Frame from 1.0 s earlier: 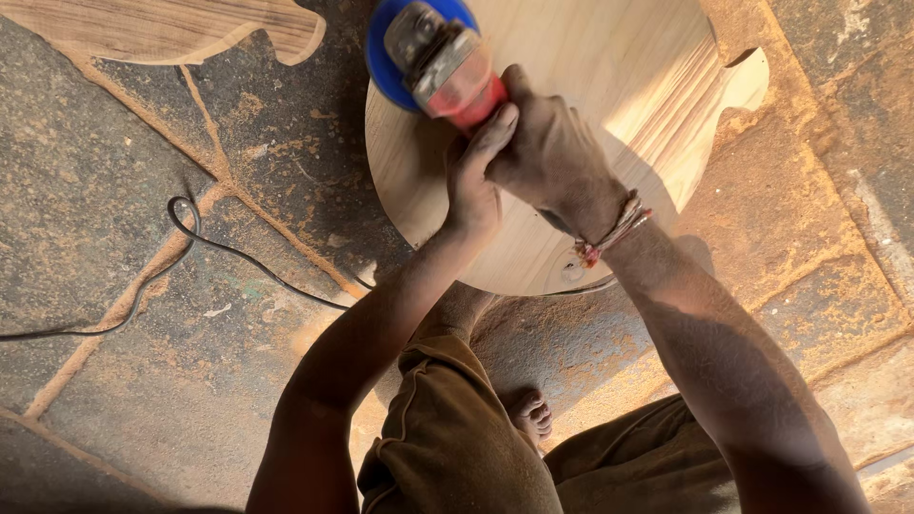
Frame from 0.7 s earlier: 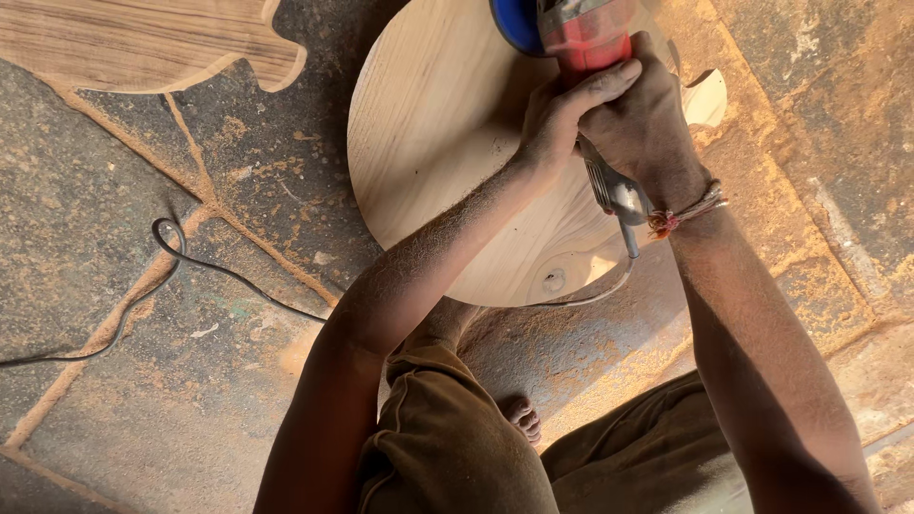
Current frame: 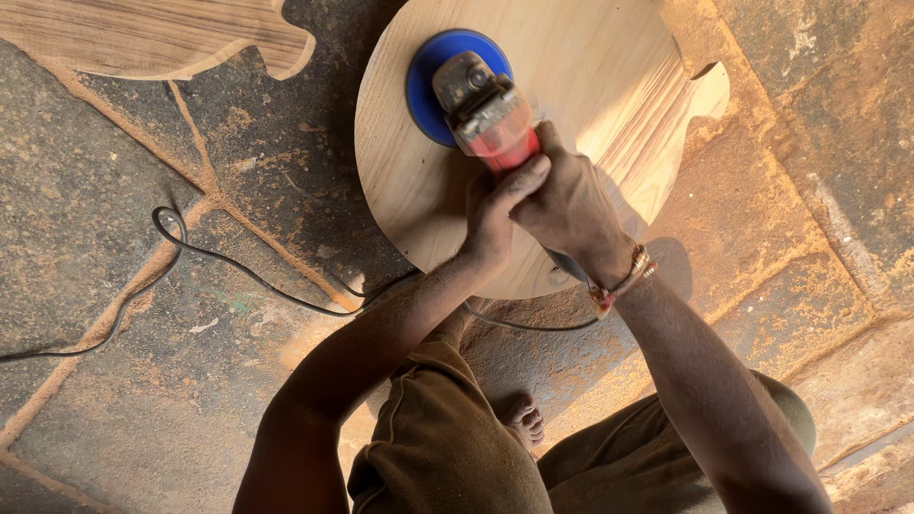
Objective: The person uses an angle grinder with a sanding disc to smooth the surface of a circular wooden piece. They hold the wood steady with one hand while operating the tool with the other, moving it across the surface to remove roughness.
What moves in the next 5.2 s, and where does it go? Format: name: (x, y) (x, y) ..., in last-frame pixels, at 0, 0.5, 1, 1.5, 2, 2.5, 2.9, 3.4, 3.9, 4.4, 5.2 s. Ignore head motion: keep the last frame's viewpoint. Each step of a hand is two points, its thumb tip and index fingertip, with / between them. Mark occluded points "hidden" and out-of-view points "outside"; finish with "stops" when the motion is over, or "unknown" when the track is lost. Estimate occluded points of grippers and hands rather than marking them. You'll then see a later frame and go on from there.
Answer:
red angle grinder with blue sanding disc: (503, 138) (677, 122) (804, 160) (856, 189) (853, 187) (806, 165) (747, 146) (705, 97) (521, 69) (454, 33) (467, 63)
round pale wooden board: (526, 126) (526, 126) (528, 122) (540, 72) (531, 60) (484, 56) stops
left hand: (537, 162)/(544, 151) (704, 158)/(697, 152) (419, 171)/(374, 166) outside (485, 155)/(460, 148) (508, 133)/(481, 90) (611, 311)/(628, 252) (644, 231)/(620, 248) (506, 179)/(475, 146) (445, 126)/(403, 87) (459, 142)/(405, 101)
right hand: (510, 183)/(532, 155) (647, 161)/(676, 130) (747, 185)/(771, 158) (804, 216)/(823, 183) (808, 203)/(788, 202) (751, 193)/(751, 178) (699, 181)/(700, 169) (667, 139)/(636, 111) (527, 170)/(520, 143) (583, 198)/(601, 159) (717, 212)/(746, 205)

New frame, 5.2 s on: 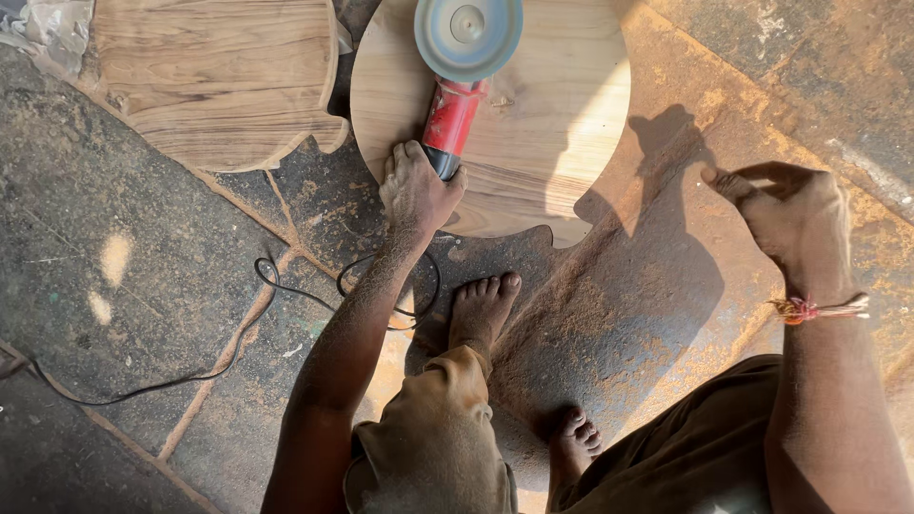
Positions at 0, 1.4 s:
red angle grinder with blue sanding disc: (456, 107) (489, 107)
left hand: (461, 171)/(412, 148) (481, 206)/(439, 153)
right hand: (697, 189)/(737, 176) (679, 230)/(702, 202)

